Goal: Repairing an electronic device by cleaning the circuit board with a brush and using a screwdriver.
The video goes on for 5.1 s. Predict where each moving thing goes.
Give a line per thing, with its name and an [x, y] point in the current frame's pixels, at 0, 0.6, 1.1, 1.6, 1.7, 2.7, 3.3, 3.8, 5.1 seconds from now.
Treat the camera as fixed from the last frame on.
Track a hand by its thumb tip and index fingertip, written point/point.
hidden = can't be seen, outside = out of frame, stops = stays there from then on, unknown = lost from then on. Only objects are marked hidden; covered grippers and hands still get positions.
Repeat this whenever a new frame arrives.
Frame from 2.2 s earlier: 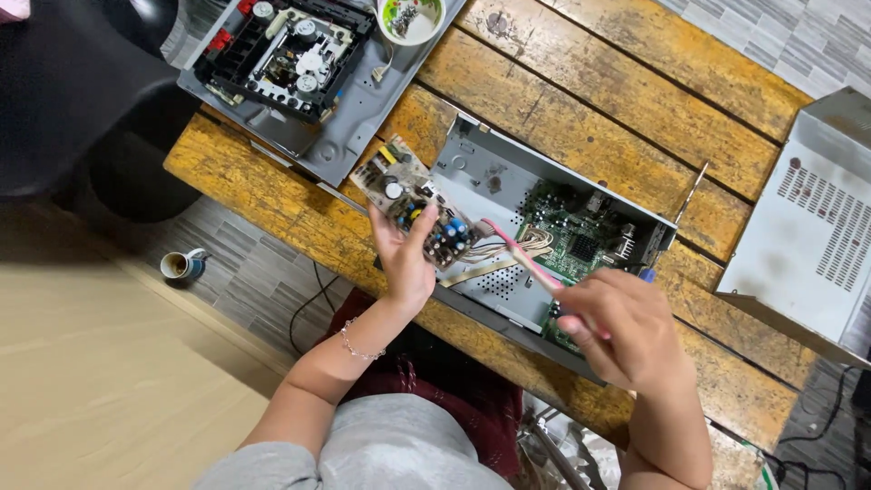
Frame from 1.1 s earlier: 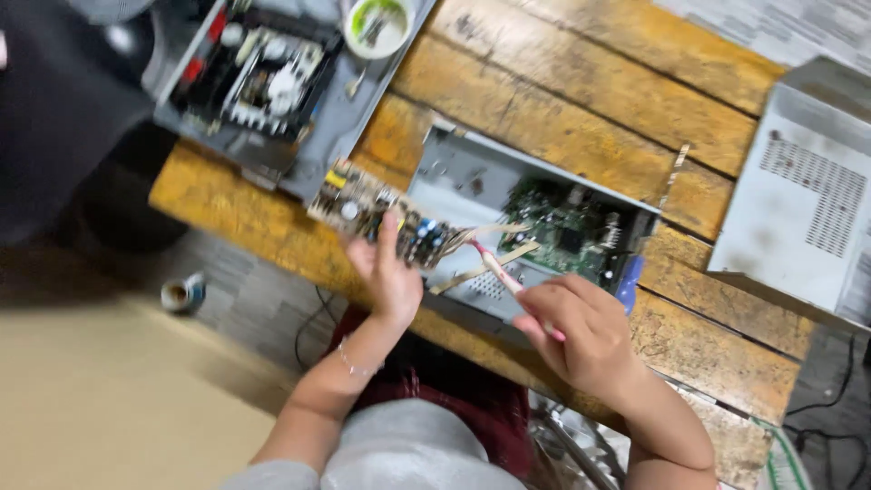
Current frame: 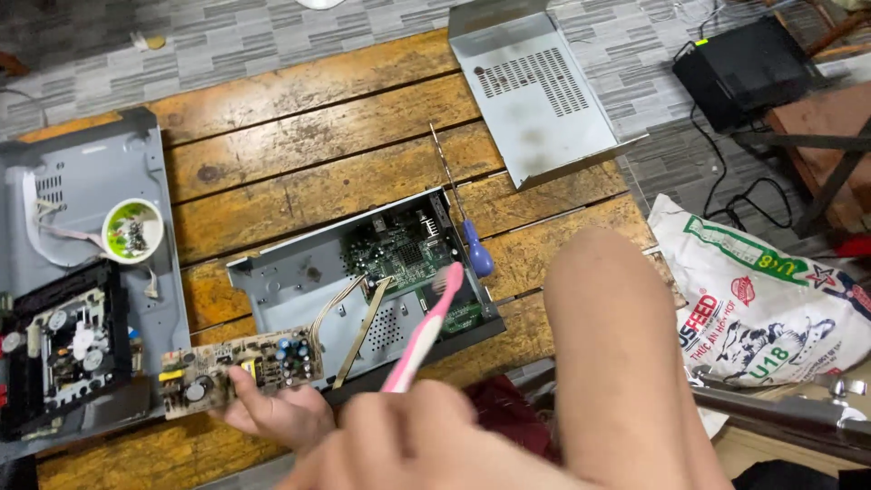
brown power supply circuit board: [242, 370] [252, 362] [268, 343] [276, 323] [271, 323] [283, 320] [280, 324] stops
pink and white toothbrush: [419, 346] [334, 361] [469, 300] [514, 240] [521, 241] [504, 258] [490, 266] stops
left hand: [231, 373]/[209, 392] [249, 363]/[225, 392] [275, 341]/[239, 334] [291, 322]/[250, 289] [288, 322]/[245, 281] [283, 342]/[276, 306] [274, 344]/[273, 325] [273, 338]/[276, 307] [211, 343]/[196, 311]
right hand: [396, 450]/[374, 446] [210, 478]/outside [484, 379]/[525, 357] [580, 265]/[561, 251] [583, 264]/[565, 252] [565, 263]/[545, 261] [552, 268]/[535, 268] stops

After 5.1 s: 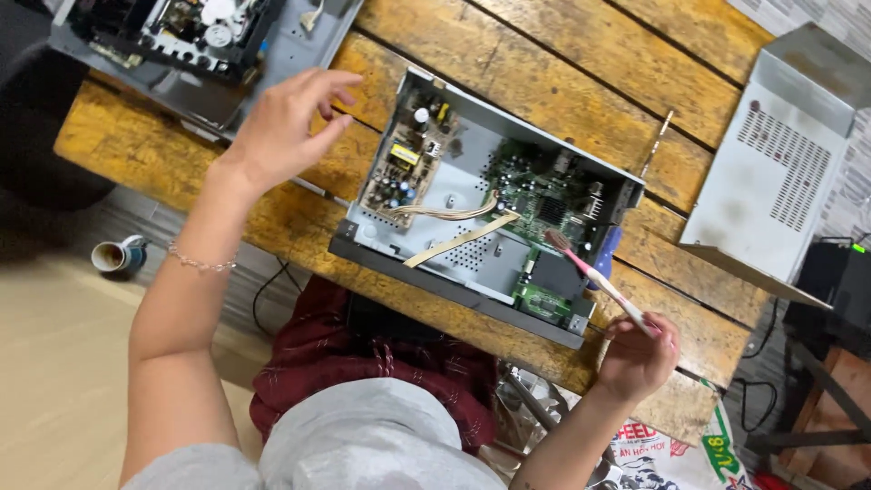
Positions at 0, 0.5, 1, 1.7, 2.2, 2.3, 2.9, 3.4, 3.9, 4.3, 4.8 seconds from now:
left hand: [349, 125]/[363, 83] [352, 114]/[365, 93] [386, 130]/[389, 98] [399, 172]/[406, 145] [397, 172]/[407, 151] [398, 176]/[410, 154] [401, 175]/[399, 160] [405, 173]/[404, 157] [405, 175]/[409, 155] stops

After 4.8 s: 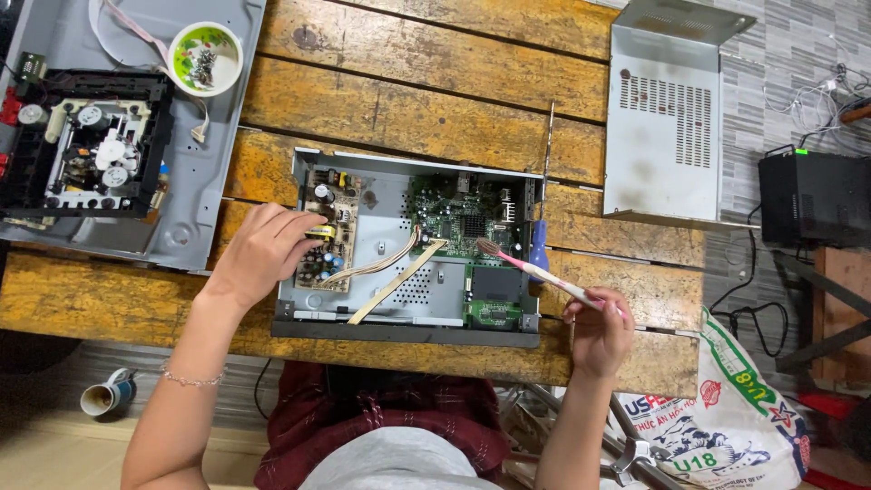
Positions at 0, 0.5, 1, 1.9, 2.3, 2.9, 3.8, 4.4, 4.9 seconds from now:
left hand: [320, 241]/[320, 220] [321, 241]/[319, 220] [320, 242]/[320, 220] [321, 239]/[321, 218] [317, 252]/[306, 205] [313, 243]/[319, 225] [308, 253]/[293, 236] [311, 251]/[293, 229] [320, 248]/[318, 219]

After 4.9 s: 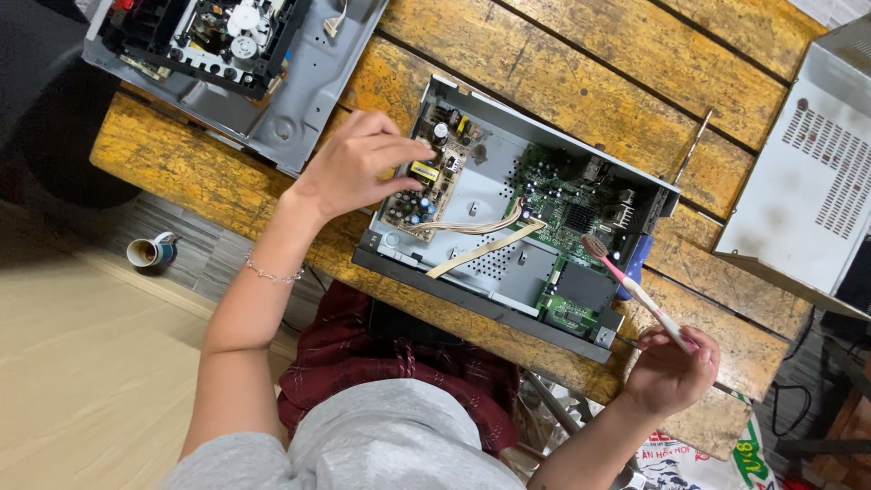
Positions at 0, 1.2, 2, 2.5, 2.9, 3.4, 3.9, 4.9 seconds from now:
pink and white toothbrush: [638, 293] [638, 293] [639, 294] [639, 294] [639, 294] [639, 293] [647, 291] [678, 262]
left hand: [422, 187]/[431, 156] [423, 182]/[433, 166] [425, 183]/[433, 166] [423, 183]/[434, 167] [423, 184]/[434, 168] [425, 184]/[433, 166] [396, 157]/[404, 137] [333, 178]/[336, 156]
right hand: [702, 349]/[685, 334] [702, 350]/[685, 337] [703, 351]/[686, 336] [704, 351]/[686, 335] [703, 350]/[686, 336] [704, 349]/[685, 336] [706, 352]/[693, 339] [663, 313]/[683, 301]

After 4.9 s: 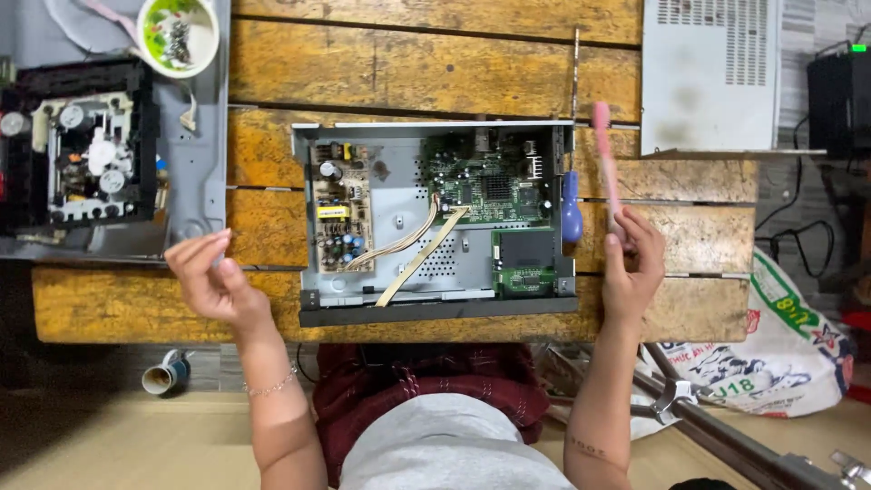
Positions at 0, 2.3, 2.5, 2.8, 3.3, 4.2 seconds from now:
pink and white toothbrush: [610, 177] [578, 177] stops
blue-handled screwdriver: [573, 144] [764, 252] [748, 261] [730, 272] [684, 292] [676, 293]
green and white cup of screws: [178, 35] [148, 71] [145, 112] [139, 179] [167, 235] [157, 257]
left hand: [229, 264]/[228, 241] [212, 95]/[165, 27] unknown
right hand: [608, 235]/[620, 216] [803, 332]/[797, 329] [790, 328]/[799, 311] [770, 310]/[789, 289] [770, 329]/[752, 293] [761, 326]/[733, 291]

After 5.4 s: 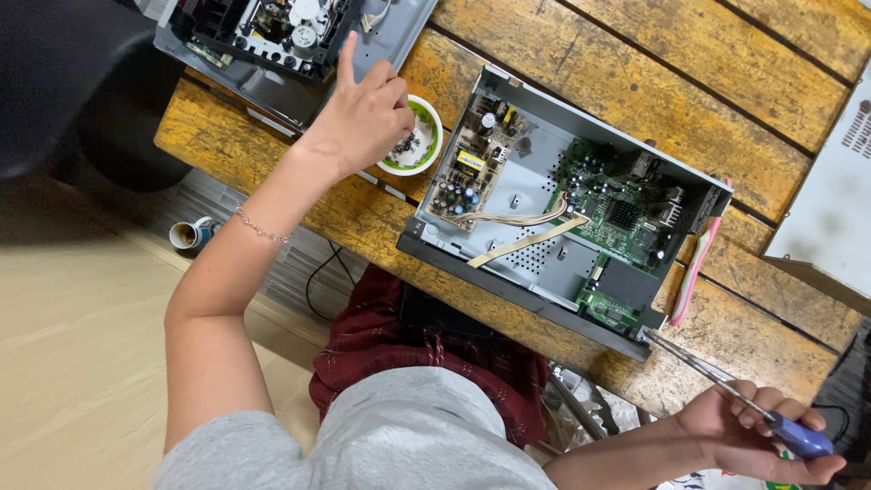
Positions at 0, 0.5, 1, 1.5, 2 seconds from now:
left hand: [399, 129]/[399, 131] [450, 113]/[456, 110] [437, 128]/[452, 109] [451, 111]/[451, 123] [432, 112]/[450, 120]

